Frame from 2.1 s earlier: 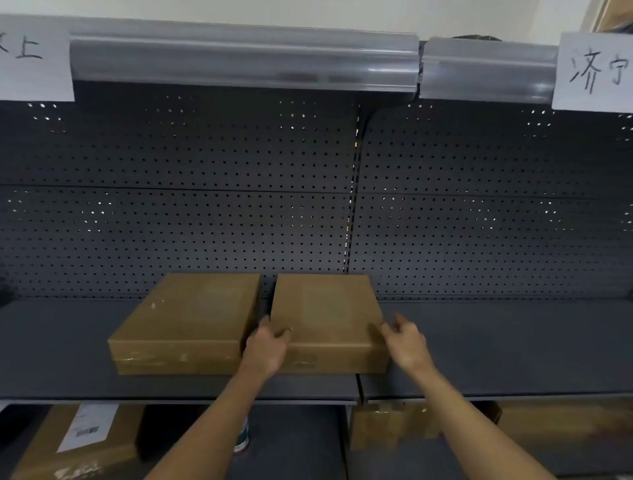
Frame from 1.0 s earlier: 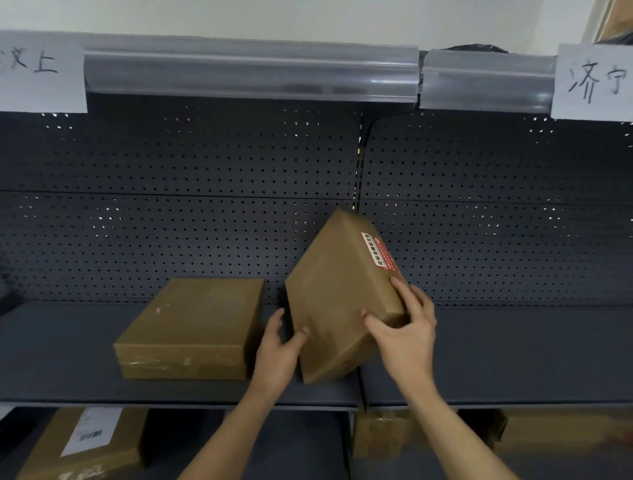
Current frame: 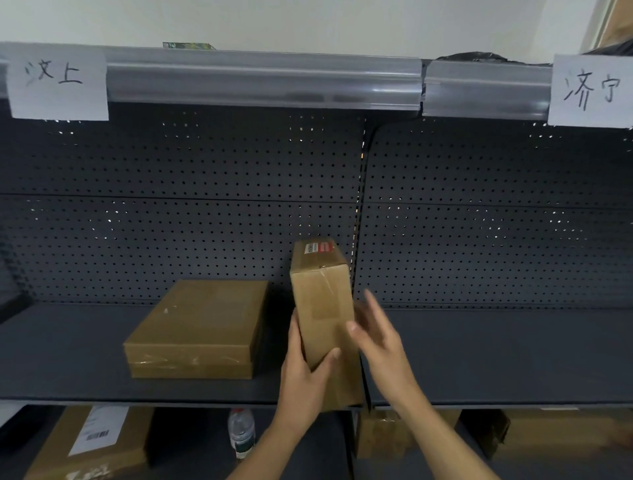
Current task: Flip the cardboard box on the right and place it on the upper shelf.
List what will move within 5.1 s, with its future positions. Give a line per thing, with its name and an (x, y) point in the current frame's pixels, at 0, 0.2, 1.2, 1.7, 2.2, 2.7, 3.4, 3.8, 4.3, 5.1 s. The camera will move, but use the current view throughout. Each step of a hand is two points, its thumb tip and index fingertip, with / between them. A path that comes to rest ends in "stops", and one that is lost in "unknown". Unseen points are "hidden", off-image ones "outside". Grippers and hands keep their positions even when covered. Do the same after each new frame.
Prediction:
cardboard box labeled 济宁: (324, 317) (318, 318) (339, 317) (344, 318) (382, 299) (512, 250) (556, 32) (530, 8) (490, 60) (490, 51)
left hand: (342, 349)/(306, 303) (335, 345)/(302, 307) (259, 338)/(223, 311) (291, 355)/(272, 313) (311, 354)/(280, 295) (411, 332)/(370, 240) outside outside outside/(462, 23) outside
right hand: (342, 322)/(361, 285) (338, 337)/(351, 296) (402, 339)/(393, 319) (409, 345)/(410, 311) (472, 357)/(477, 313) outside outside outside outside/(596, 20) outside

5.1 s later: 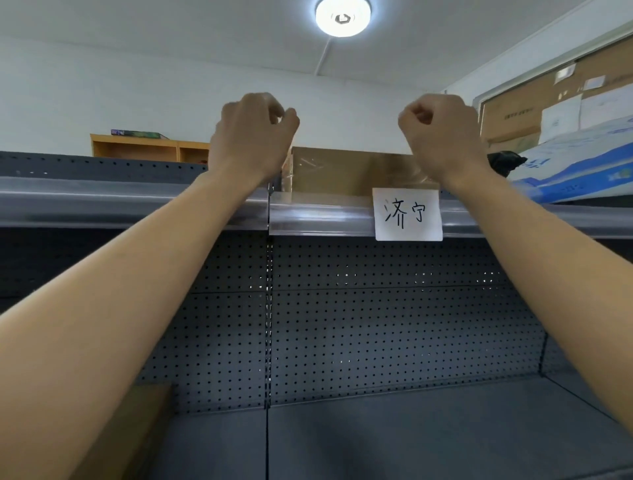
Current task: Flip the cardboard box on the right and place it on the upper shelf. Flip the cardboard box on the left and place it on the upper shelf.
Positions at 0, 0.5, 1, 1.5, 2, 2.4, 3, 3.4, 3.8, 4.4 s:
cardboard box labeled 汶上: (131, 433) (131, 433) (131, 433) (61, 465) (77, 450) (133, 425) (151, 407) (159, 389) (169, 404) (153, 425)
left hand: (290, 104)/(283, 111) (154, 319)/(168, 303) outside outside (13, 473)/outside (67, 466)/(45, 447) outside/(142, 425) (163, 473)/(98, 422) (148, 474)/(109, 454) (39, 474)/(37, 432)
right hand: (408, 110)/(400, 122) (239, 303)/(233, 295) outside/(181, 454) (109, 468)/(148, 456) (123, 462)/(151, 444) (171, 439)/(204, 416) (177, 411)/(218, 382) (228, 416)/(248, 395) (227, 449)/(204, 460) (204, 446)/(238, 410)

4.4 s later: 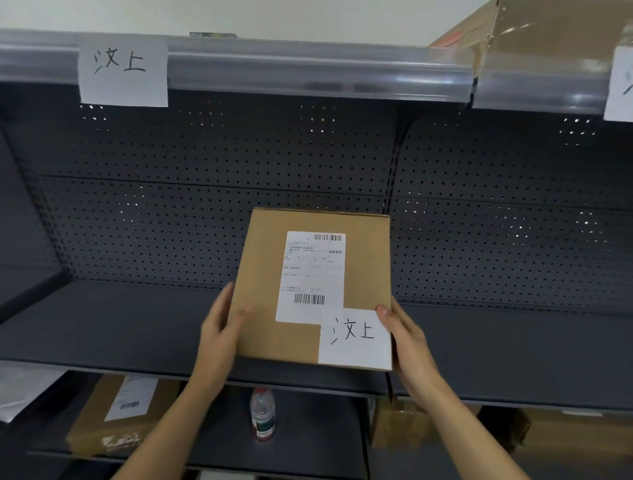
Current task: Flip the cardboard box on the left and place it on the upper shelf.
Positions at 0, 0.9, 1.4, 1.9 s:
cardboard box labeled 汶上: (314, 289) (188, 234) outside outside
left hand: (247, 305)/(236, 278) (67, 311)/(47, 263) outside outside
right hand: (374, 307)/(382, 289) (283, 290)/(310, 226) (193, 64)/outside outside

